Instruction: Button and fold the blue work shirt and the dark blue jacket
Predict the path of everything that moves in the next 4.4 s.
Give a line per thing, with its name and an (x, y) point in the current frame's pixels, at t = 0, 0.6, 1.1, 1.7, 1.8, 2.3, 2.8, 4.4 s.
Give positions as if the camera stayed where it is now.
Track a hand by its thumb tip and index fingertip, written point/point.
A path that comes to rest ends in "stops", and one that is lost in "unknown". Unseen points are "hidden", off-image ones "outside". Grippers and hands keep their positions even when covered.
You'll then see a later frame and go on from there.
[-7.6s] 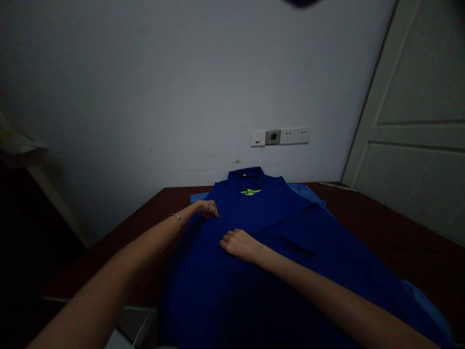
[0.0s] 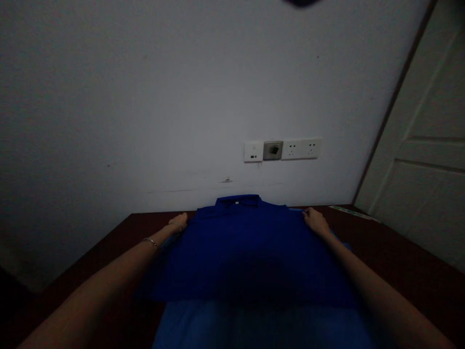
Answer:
left hand: (188, 222)/(186, 221) (185, 213)/(186, 208) (196, 209)/(196, 206) (219, 199)/(218, 200) (219, 198)/(218, 199) (220, 196)/(218, 194) (206, 251)/(213, 243) unknown
right hand: (303, 213)/(305, 214) (301, 206)/(305, 208) (293, 207)/(292, 202) (262, 201)/(254, 193) (261, 200)/(255, 193) (264, 195)/(262, 192) (305, 246)/(293, 240) (287, 221)/(286, 215)

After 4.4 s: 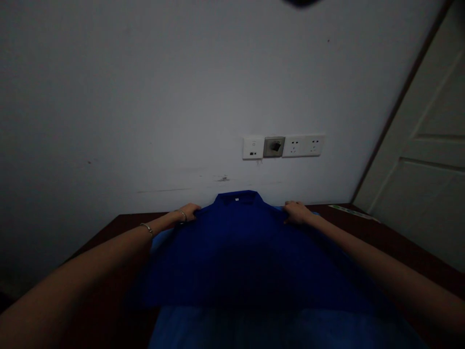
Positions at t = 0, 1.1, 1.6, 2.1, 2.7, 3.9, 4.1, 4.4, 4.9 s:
dark blue jacket: (243, 252) (405, 235) outside outside outside outside outside outside outside
blue work shirt with reflective stripes: (247, 328) (247, 328) (247, 328) (247, 328) (247, 328) (255, 304) (256, 301) (229, 292) (229, 294)

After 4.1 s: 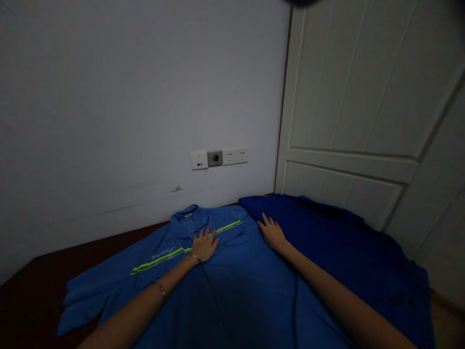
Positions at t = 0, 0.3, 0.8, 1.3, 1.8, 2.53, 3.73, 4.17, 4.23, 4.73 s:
dark blue jacket: (345, 256) (345, 254) (346, 257) (342, 248) (326, 251) (321, 254) (303, 236) stops
blue work shirt with reflective stripes: (214, 289) (191, 294) (190, 293) (201, 284) (203, 290) (203, 290) (203, 290) (203, 290) (203, 290) (198, 289)
left hand: (218, 239)/(216, 230) (200, 246)/(198, 235) (201, 242)/(200, 232) (247, 213)/(247, 210) (258, 218)/(253, 216) (250, 221)/(248, 217) (167, 255)/(162, 244) (160, 250)/(161, 245) (152, 248)/(154, 244) (130, 248)/(134, 244)
right hand: (266, 229)/(258, 221) (264, 231)/(257, 222) (271, 321)/(253, 285) (287, 244)/(282, 230) (275, 241)/(272, 229) (269, 243)/(267, 231) unknown

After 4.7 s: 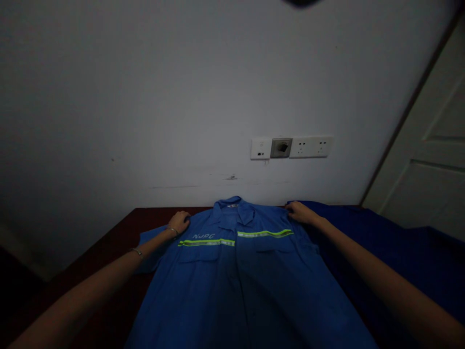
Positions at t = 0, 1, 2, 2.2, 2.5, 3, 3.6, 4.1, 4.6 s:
blue work shirt with reflective stripes: (241, 281) (247, 278) (248, 283) (249, 283) (249, 284) (250, 284) (252, 285) stops
left hand: (189, 221)/(191, 218) (233, 217)/(230, 219) (239, 241)/(241, 239) (238, 242)/(240, 240) (238, 240)/(240, 241) (248, 232)/(250, 235) (250, 231)/(252, 231) (246, 235)/(251, 231) (246, 231)/(250, 230)
right hand: (290, 215)/(285, 214) (292, 211)/(288, 206) (254, 233)/(250, 225) (257, 235)/(249, 227) (257, 236)/(250, 226) (260, 235)/(254, 225) (259, 232)/(253, 224) stops

